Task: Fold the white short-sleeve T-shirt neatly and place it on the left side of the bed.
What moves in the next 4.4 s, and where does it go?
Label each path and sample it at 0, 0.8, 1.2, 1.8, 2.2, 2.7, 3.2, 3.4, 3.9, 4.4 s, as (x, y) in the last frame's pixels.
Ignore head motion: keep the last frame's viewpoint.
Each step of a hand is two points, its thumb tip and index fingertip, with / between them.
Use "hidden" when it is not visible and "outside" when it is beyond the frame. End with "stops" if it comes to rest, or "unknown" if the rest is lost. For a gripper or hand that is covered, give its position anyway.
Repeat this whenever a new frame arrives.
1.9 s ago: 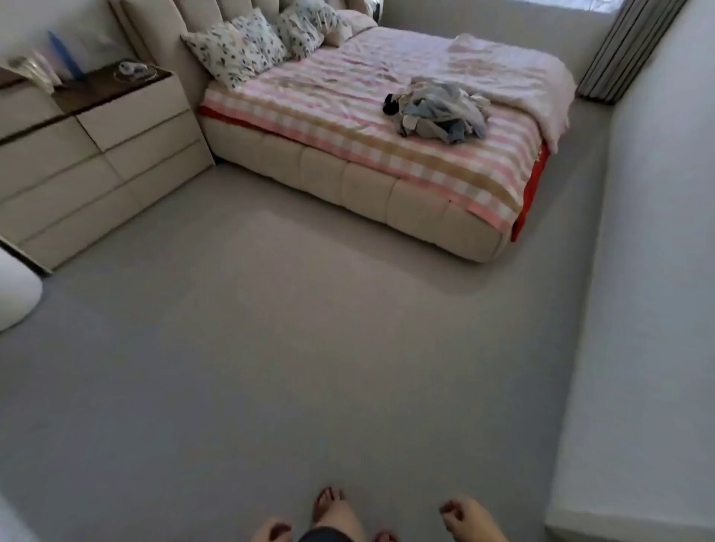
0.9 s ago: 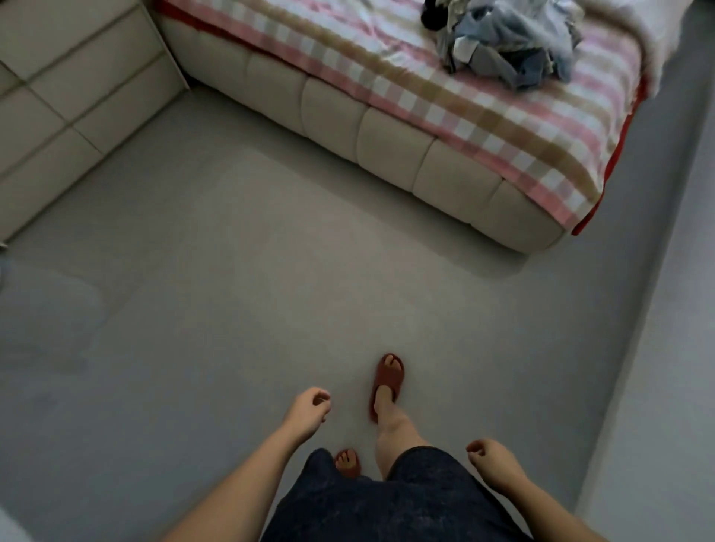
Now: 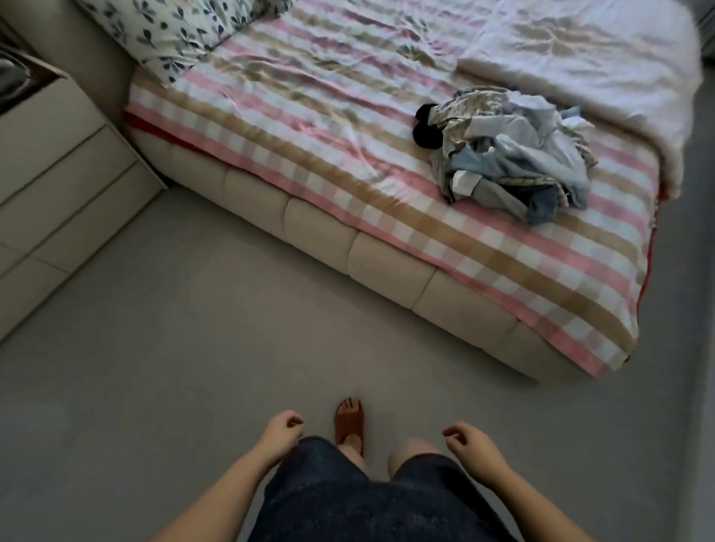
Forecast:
white short-sleeve T-shirt: (525, 136) (525, 136) (525, 136) (525, 136) (530, 140) (494, 103) (428, 103) (414, 88) (364, 59) (365, 119)
left hand: (298, 432)/(303, 430) (395, 247)/(396, 246) (421, 184)/(423, 183) (483, 136)/(486, 138) (499, 137)/(501, 131) (500, 58)/(505, 50) (456, 26)/(453, 19) (414, 16)/(412, 18) outside (364, 54)/(364, 57)
right hand: (448, 437)/(443, 433) (482, 259)/(475, 262) (460, 202)/(455, 204) (503, 142)/(514, 138) (516, 133)/(513, 136) (531, 19)/(523, 27) (451, 36)/(454, 38) (445, 30)/(439, 44) (392, 2)/(390, 7) (400, 83)/(398, 87)

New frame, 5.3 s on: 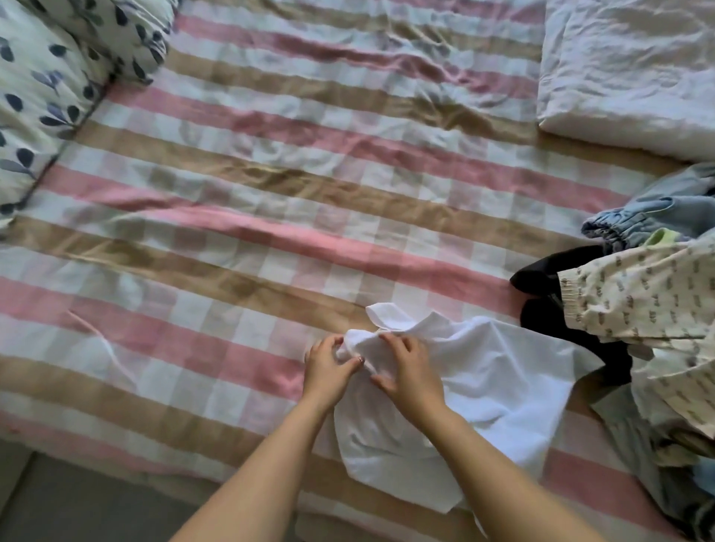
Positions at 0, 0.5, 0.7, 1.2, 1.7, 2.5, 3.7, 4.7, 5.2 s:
white short-sleeve T-shirt: (464, 397) (355, 346) (355, 347) (359, 347) (395, 341) (386, 337) (360, 357) (372, 303) (360, 323)
left hand: (357, 359)/(345, 341) (241, 294)/(246, 297) (255, 308)/(262, 302) (252, 292)/(250, 265) (325, 296)/(319, 292) (278, 284)/(290, 295) (295, 234)/(289, 246) (376, 235)/(371, 232) (279, 233)/(259, 221)
right hand: (372, 373)/(379, 333) (274, 294)/(263, 291) (290, 318)/(294, 300) (287, 416)/(296, 409) (478, 373)/(480, 371) (455, 338)/(452, 355) (467, 271)/(469, 280) (384, 239)/(393, 235) (434, 296)/(449, 290)

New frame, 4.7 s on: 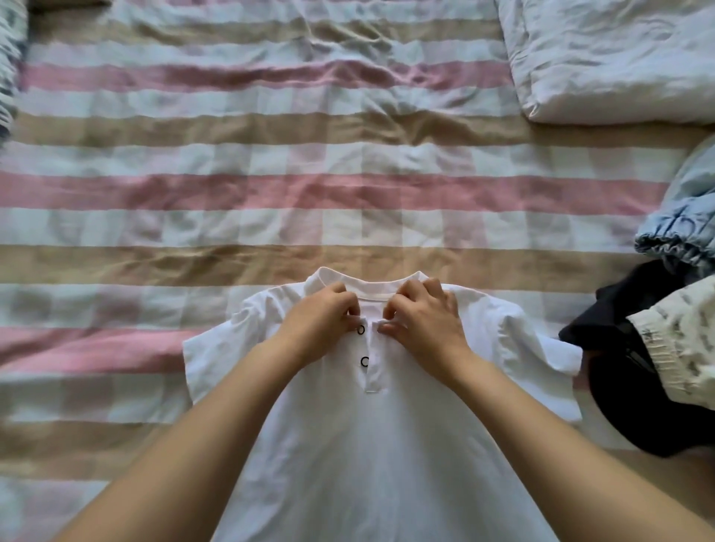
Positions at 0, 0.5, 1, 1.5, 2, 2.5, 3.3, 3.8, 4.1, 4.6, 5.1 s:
white short-sleeve T-shirt: (380, 419) (371, 455) (368, 468) (379, 491) (359, 522) (344, 438) (381, 430) (377, 446) (398, 440) (429, 443) (420, 429)
left hand: (361, 316)/(353, 312) (219, 357)/(186, 344) (187, 459)/(162, 447) outside (196, 478)/(194, 465) (192, 354)/(180, 353) (261, 379)/(268, 345) (341, 374)/(335, 337) (517, 364)/(517, 322) (559, 341)/(551, 336) (538, 327)/(540, 338)
right hand: (374, 319)/(383, 308) (474, 411)/(488, 384) outside outside (405, 473)/(395, 466) (262, 312)/(261, 299) (324, 350)/(316, 343) (387, 370)/(383, 348) (580, 398)/(575, 375) (572, 405)/(580, 406) (589, 414)/(598, 423)

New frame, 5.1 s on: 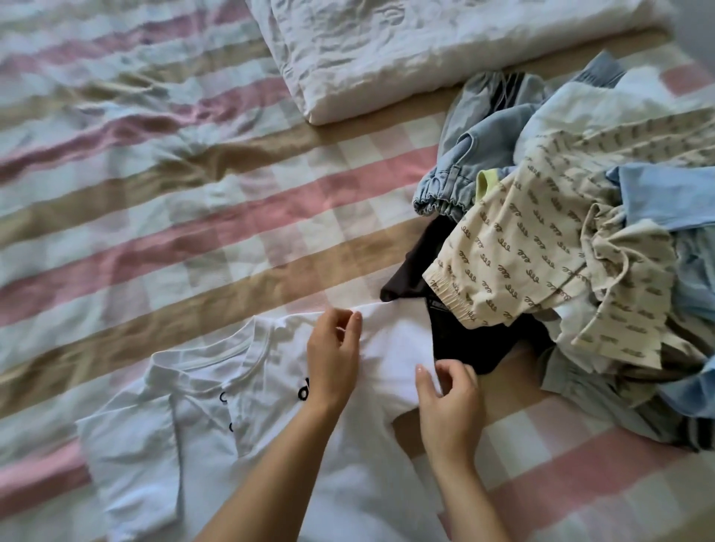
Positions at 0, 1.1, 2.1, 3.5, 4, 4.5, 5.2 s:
white short-sleeve T-shirt: (285, 447) (257, 470) (246, 441) (277, 502) (280, 509) (280, 509) (253, 535)
left hand: (356, 313)/(358, 322) (170, 370)/(169, 351) (90, 354)/(85, 348) outside outside outside/(280, 497) (364, 430)/(357, 408)
right hand: (420, 366)/(429, 370) (306, 351)/(305, 321) (292, 283)/(291, 288) (389, 515)/(406, 493) outside/(372, 501) (307, 538)/(323, 479) (378, 540)/outside

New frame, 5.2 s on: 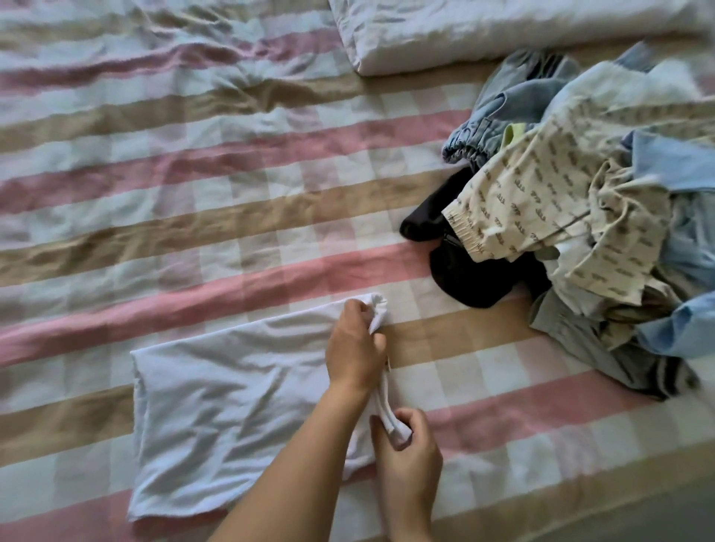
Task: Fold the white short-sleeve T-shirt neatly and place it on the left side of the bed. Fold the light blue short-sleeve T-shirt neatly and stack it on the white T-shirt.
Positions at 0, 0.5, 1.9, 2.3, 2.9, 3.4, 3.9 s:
white short-sleeve T-shirt: (263, 402) (208, 415) (71, 229) (86, 237) (81, 239) stops
left hand: (370, 333)/(367, 315) (152, 384)/(152, 366) (0, 241)/(8, 237) (39, 267)/(22, 264) (26, 303)/outside (260, 351)/(270, 317) (634, 284)/(627, 276)
right hand: (370, 419)/(384, 423) (147, 499)/(135, 485) (107, 234)/(100, 221) (129, 249)/(131, 252) (152, 279)/(161, 270) (336, 334)/(336, 319) (679, 268)/(656, 253)

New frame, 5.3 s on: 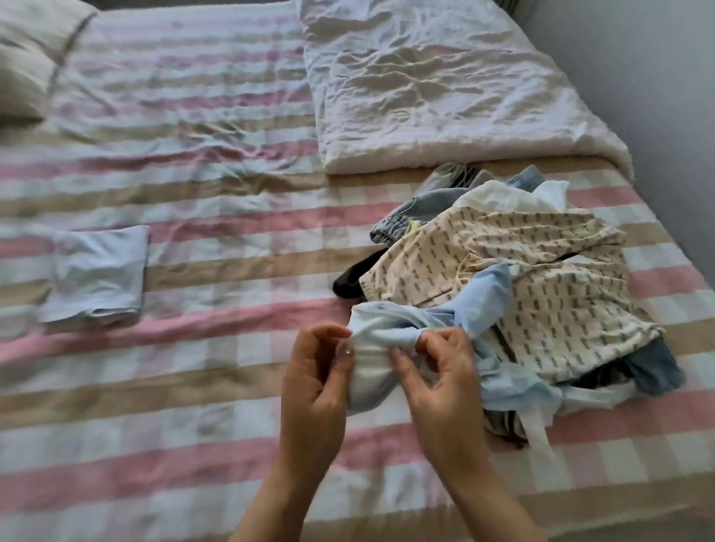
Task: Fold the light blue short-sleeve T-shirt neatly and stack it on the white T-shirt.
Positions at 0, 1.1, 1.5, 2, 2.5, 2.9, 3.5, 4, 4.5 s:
light blue short-sleeve T-shirt: (436, 341) (232, 426) (231, 416) (264, 397) (251, 390) (217, 422) (234, 426) (258, 403) (237, 413)
left hand: (351, 348)/(352, 340) (182, 462)/(188, 441) (196, 459)/(172, 428) (203, 436)/(216, 392) (192, 396)/(193, 401) (126, 381)/(113, 395) (143, 416)/(144, 391) (164, 366)/(166, 364) (147, 417)/(148, 416)
right hand: (388, 345)/(396, 349) (246, 492)/(266, 464) (269, 448)/(268, 446) (360, 423)/(371, 411) (260, 406)/(267, 409) (273, 363)/(277, 379) (216, 460)/(214, 414) (298, 320)/(296, 322) (206, 350)/(202, 337)

